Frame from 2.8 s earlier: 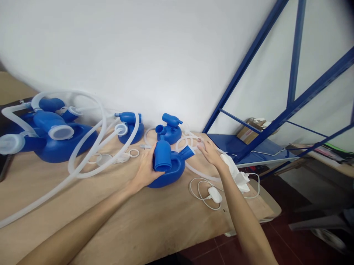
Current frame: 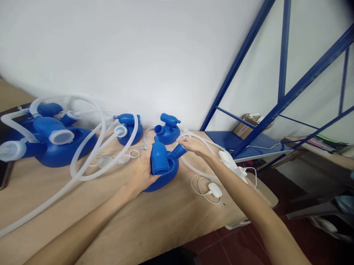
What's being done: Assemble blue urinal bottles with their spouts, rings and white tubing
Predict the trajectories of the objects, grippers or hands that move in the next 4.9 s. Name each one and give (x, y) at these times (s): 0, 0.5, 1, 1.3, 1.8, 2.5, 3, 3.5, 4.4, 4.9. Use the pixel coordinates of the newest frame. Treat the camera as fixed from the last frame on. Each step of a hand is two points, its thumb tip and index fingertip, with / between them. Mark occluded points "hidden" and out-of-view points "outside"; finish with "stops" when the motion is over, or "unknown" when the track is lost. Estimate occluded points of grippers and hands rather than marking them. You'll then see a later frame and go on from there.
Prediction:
blue urinal bottle with spout: (163, 171) (163, 169) (151, 162) (148, 162) (159, 131) stops
white corrugated tube with cap: (198, 171) (198, 171) (198, 171) (198, 171) (198, 171) (198, 171) (211, 142) (205, 148) (193, 157) (193, 157)
left hand: (161, 168)/(151, 143) (162, 168)/(152, 143) (155, 149)/(133, 132) (152, 146)/(128, 131) (166, 121)/(154, 107) (154, 137)/(150, 130) (150, 168)/(150, 159) stops
right hand: (175, 140)/(184, 145) (189, 133)/(193, 141) (160, 121)/(158, 125) (159, 124)/(160, 129) (173, 138)/(172, 141) (136, 160)/(135, 159) (184, 157)/(186, 147) unknown

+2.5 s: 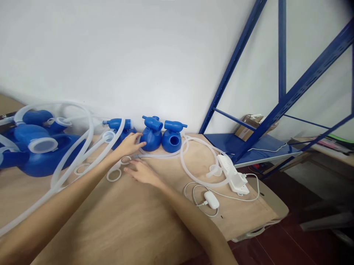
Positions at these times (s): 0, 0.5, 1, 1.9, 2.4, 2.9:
blue urinal bottle with spout: (151, 137) (151, 137) (151, 137) (151, 137) (150, 136) (161, 142)
blue urinal bottle with spout: (172, 140) (172, 140) (172, 140) (172, 140) (172, 140) (180, 141)
white corrugated tube with cap: (199, 180) (207, 147) (201, 152) (188, 163) (188, 163) (192, 162)
left hand: (145, 142)/(143, 135) (142, 176)/(142, 166) stops
right hand: (124, 169)/(124, 166) (179, 163)/(182, 152) unknown

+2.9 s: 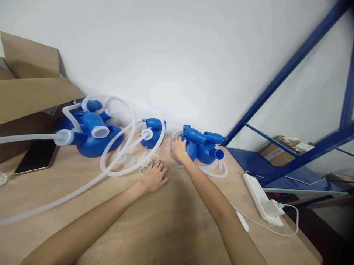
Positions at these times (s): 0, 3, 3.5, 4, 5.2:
blue urinal bottle with spout: (209, 151) (221, 152) stops
blue urinal bottle: (152, 138) hidden hidden (167, 198) (167, 200)
blue spout attachment: (154, 124) hidden hidden (186, 166) (185, 163)
white corrugated tube with cap: (220, 174) (234, 169) hidden hidden hidden
white corrugated tube with cap: (134, 167) hidden hidden (236, 191) (227, 184)
white ring cap: (165, 125) hidden hidden (173, 153) (171, 156)
left hand: (168, 176)/(167, 168) (181, 164)/(182, 148) unknown

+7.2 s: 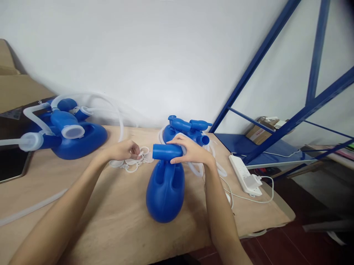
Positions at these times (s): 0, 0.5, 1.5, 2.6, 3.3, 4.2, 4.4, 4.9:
blue urinal bottle: (165, 191) (159, 194) (154, 197) (155, 198) (155, 198) (155, 209) (156, 209) (159, 208)
blue spout attachment: (168, 152) (164, 156) (155, 156) (155, 147) (123, 145) (160, 181) (164, 182) (163, 174)
white corrugated tube with cap: (204, 163) (204, 163) (201, 151) (201, 146) (196, 151) stops
white ring cap: (139, 155) hidden hidden hidden hidden hidden (150, 157) (150, 157)
left hand: (143, 159)/(138, 157) (162, 161)/(159, 153) (151, 163)/(147, 156) (152, 136)/(144, 142) (121, 140)/(119, 123) (147, 191)/(161, 164) (156, 206)/(170, 167) (159, 193)/(169, 166)
right hand: (170, 165)/(165, 144) (184, 152)/(176, 141) (176, 157)/(171, 154) (165, 152)/(181, 159) (193, 127)/(204, 140) (166, 168)/(166, 161) (171, 165)/(166, 161) (175, 160)/(171, 161)

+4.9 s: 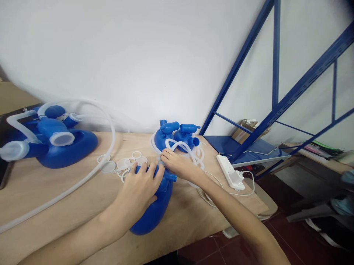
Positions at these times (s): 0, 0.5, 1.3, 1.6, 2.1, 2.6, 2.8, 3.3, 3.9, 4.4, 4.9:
blue urinal bottle: (151, 206) (151, 207) (151, 204) (152, 204) (152, 204) (150, 200) (151, 193) (144, 201) (48, 233) (56, 229) (73, 222)
blue spout attachment: (155, 175) (153, 174) (148, 174) (147, 174) (144, 173) (140, 173) (142, 171) (136, 170) (59, 175) (71, 176) (80, 173)
white corrugated tube with cap: (187, 150) (186, 149) (187, 146) (188, 145) (188, 142) (185, 155) (185, 155) (184, 157) (185, 159) (181, 163) (181, 163)
white plastic ring: hidden hidden (166, 154) (166, 154) (166, 155) (166, 154) (167, 154) (168, 156) (130, 170) (135, 168) (139, 162)
left hand: (151, 194)/(160, 167) (149, 193)/(159, 167) (146, 190)/(156, 168) (144, 189)/(154, 170) (141, 185)/(152, 169) (139, 183)/(152, 163) (141, 175)/(162, 157) (137, 175)/(163, 162) (64, 186)/(104, 184) (58, 183)/(111, 189) (70, 182)/(115, 184)
right hand: (166, 162)/(162, 163) (163, 167)/(157, 164) (174, 159)/(164, 153) (175, 159)/(163, 153) (173, 150)/(162, 152) (172, 148)/(168, 133) (173, 155)/(160, 148) (173, 149)/(167, 143) (151, 180)/(143, 163) (129, 159)/(133, 159) (129, 159)/(132, 162)

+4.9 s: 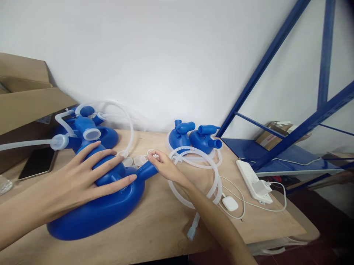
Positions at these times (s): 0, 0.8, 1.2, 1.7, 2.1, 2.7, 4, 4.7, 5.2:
blue urinal bottle: (100, 208) (103, 207) (112, 219) (114, 212) (118, 212) (119, 211) (120, 209) (130, 207) (148, 139)
blue spout attachment: (105, 166) (112, 164) (116, 176) (108, 182) (108, 182) (106, 184) (106, 189) (115, 195) (146, 118)
white plastic ring: (154, 160) (156, 159) (157, 160) (154, 159) (153, 159) (152, 160) (149, 153) (151, 159) hidden
left hand: (97, 172)/(133, 179) (110, 173)/(145, 178) (124, 187)/(152, 185) (127, 186)/(134, 173) (125, 187)/(132, 178) (122, 189)/(132, 180) (112, 197)/(126, 186) (111, 207)/(130, 199) (153, 124)/(156, 115)
right hand: (145, 156)/(148, 159) (152, 154)/(152, 157) (149, 158)/(149, 157) (146, 158)/(147, 159) (145, 156)/(147, 159) (147, 157)/(155, 168) (141, 155)/(151, 159) (150, 186)/(146, 169) (202, 244)/(183, 203)

